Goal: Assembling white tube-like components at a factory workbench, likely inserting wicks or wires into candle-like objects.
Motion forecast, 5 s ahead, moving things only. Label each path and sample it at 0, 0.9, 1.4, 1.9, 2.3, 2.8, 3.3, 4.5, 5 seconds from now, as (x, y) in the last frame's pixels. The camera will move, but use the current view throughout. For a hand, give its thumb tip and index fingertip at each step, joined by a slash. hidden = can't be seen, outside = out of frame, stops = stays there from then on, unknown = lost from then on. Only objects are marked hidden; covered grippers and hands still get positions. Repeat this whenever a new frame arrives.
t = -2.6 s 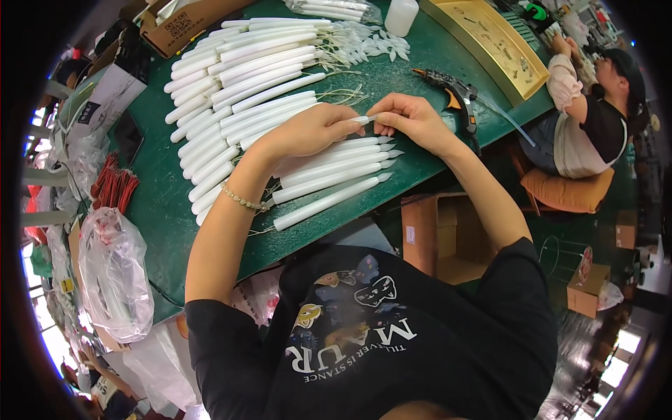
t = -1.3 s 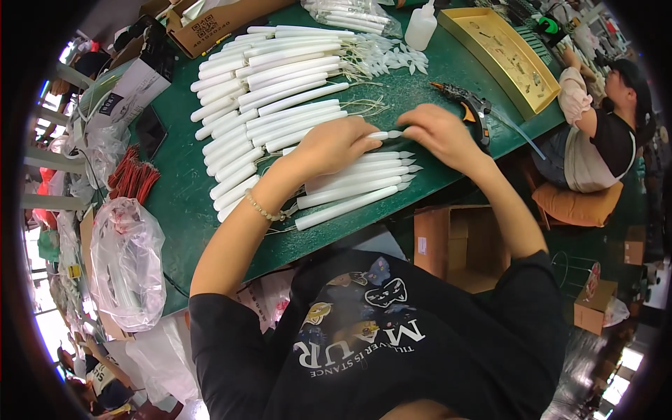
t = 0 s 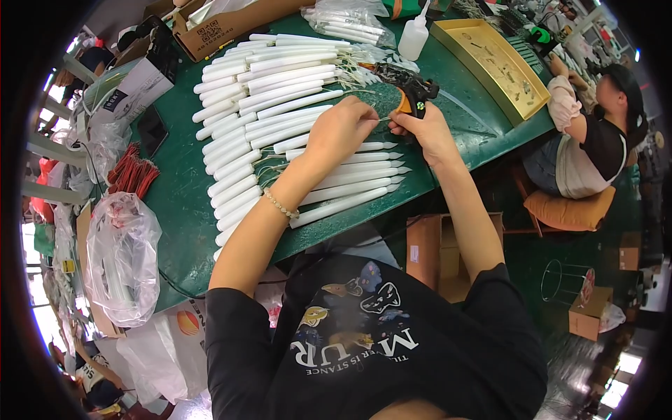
black and orange hot glue gun: (407, 83) (427, 118) (422, 120) (419, 118) (419, 119) (458, 104) (446, 104) stops
translucent plastic flame tip: hidden hidden hidden hidden hidden hidden (407, 73) (401, 122) (405, 122)
right hand: (393, 112)/(393, 106) (424, 132)/(422, 137) (423, 133)/(421, 136) (423, 133)/(423, 139) (425, 132)/(425, 139) (468, 113)/(481, 132) (405, 76)/(414, 75) (403, 125)/(397, 116) (407, 124)/(400, 115)

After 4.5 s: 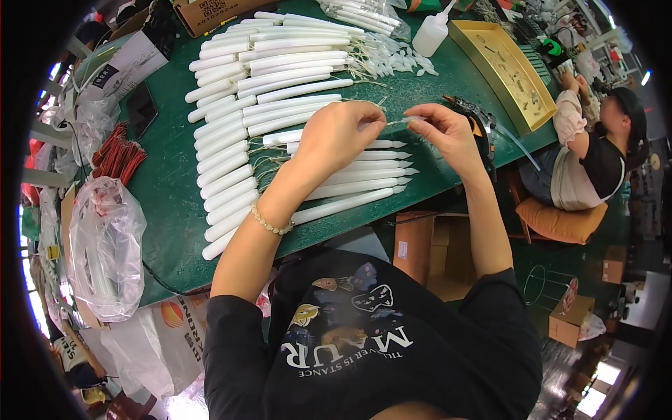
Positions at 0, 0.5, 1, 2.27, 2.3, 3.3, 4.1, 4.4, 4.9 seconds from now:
white wired candle tube: (294, 135) (293, 136) (294, 136) (297, 135) (297, 135) (329, 128) (331, 129) (331, 134) (374, 136)
translucent plastic flame tip: (412, 120) (415, 120) (405, 123) (395, 124) (394, 125) (390, 122) (389, 127) (392, 134) (393, 136)
left hand: (381, 125)/(380, 122) (380, 126)/(376, 122) (380, 127)/(377, 122) (379, 126)/(375, 121) (377, 126)/(373, 119) (377, 127)/(372, 122) (376, 130)/(373, 126) (371, 131)/(369, 124) (346, 114)/(345, 107)
right hand: (414, 123)/(408, 113) (418, 122)/(411, 112) (409, 124)/(401, 116) (401, 122)/(393, 119) (401, 123)/(393, 119) (391, 121)/(386, 120) (389, 133)/(395, 126) (387, 106)/(395, 104) (379, 88)/(382, 85)

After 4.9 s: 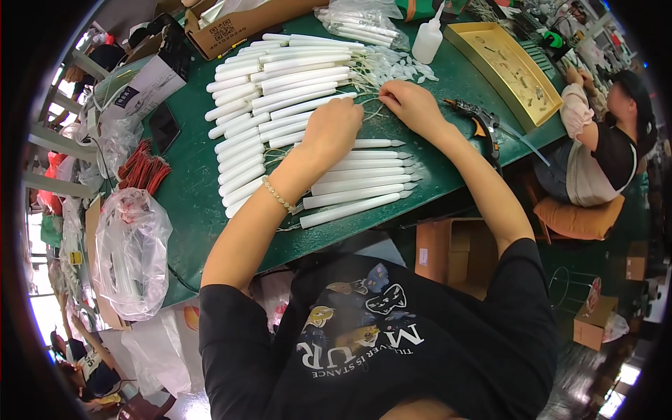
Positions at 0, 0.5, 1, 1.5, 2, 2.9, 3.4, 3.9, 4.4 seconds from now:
black and orange hot glue gun: (477, 115) (477, 115) (476, 116) (460, 93) (419, 85) (434, 136) (433, 136) (434, 136) (440, 131)
left hand: (355, 125)/(354, 119) (375, 118)/(373, 115) (383, 119)/(382, 117) (384, 122)/(383, 116) (387, 128)/(386, 122) unknown
right hand: (384, 99)/(387, 96) (468, 107)/(482, 107) (485, 129)/(493, 134) (455, 120)/(456, 123) (405, 119)/(409, 111) (431, 145)/(431, 151) (430, 146)/(432, 150) (432, 145)/(433, 147) (441, 137)/(443, 146)

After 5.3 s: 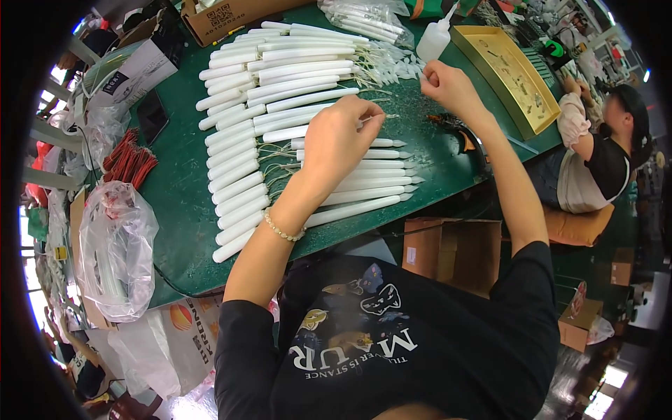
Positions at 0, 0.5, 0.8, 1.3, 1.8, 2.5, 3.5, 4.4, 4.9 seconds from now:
white wired candle tube: (294, 132) (294, 134) (293, 134) (294, 135) (295, 135) (325, 128) (334, 128) (374, 133) (374, 133)
translucent plastic flame tip: (424, 76) (406, 122) (406, 119) (402, 122) (394, 124) (398, 118) (392, 123) (390, 133) (390, 133)
left hand: (381, 119)/(377, 117) (379, 120)/(371, 115) (378, 120)/(376, 117) (380, 122)/(376, 119) (380, 125)/(377, 120) (379, 127)/(377, 119) (384, 129)/(377, 123) (361, 124)/(359, 117) (353, 112)/(349, 105)
right hand: (425, 83)/(427, 77) (410, 122)/(403, 118) (412, 121)/(401, 112) (411, 122)/(398, 114) (402, 125)/(391, 117) (406, 120)/(396, 111) (398, 120)/(391, 116) (436, 118)/(441, 111) (472, 142)/(483, 137)

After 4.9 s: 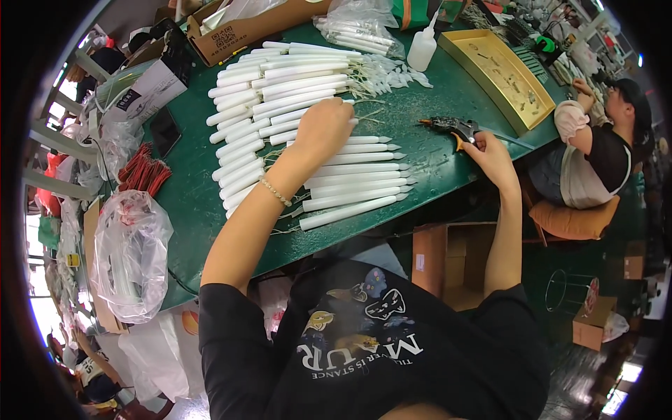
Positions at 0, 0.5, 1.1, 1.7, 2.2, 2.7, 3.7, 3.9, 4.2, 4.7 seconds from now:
black and orange hot glue gun: (456, 127) (462, 103) (400, 84) (439, 123) (424, 125) (420, 124) (421, 124) (436, 118) (444, 118) (447, 118)
left hand: (351, 122)/(347, 116) (367, 117)/(364, 113) (376, 125)/(373, 118) (371, 117)/(366, 114) stops
right hand: (467, 143)/(478, 137) (458, 132)/(460, 127) (389, 116)/(394, 108) (437, 150)/(436, 139) (422, 142)/(423, 139) (419, 142)/(423, 137) (422, 140)/(426, 140) (441, 130)/(446, 141) (461, 125)/(480, 136) (429, 87)/(435, 83)

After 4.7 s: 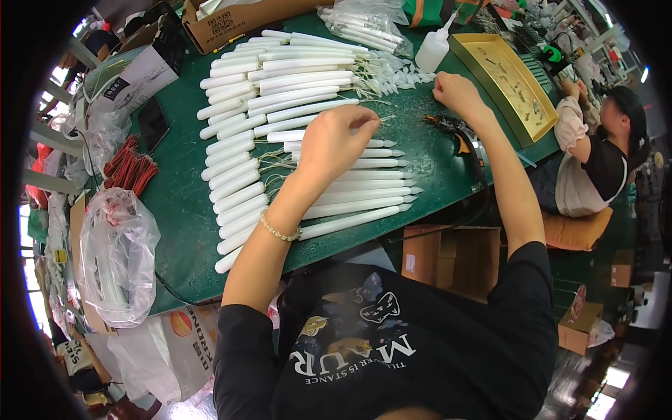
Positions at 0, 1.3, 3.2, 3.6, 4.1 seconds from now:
white wired candle tube: (294, 135) (293, 136) (333, 131) stops
translucent plastic flame tip: (435, 82) (396, 128) (386, 128) (390, 129) (390, 124)
right hand: (435, 89)/(441, 86) (406, 126)/(398, 122) (395, 127)/(389, 123) (390, 127)/(387, 126) (390, 123)/(400, 122)

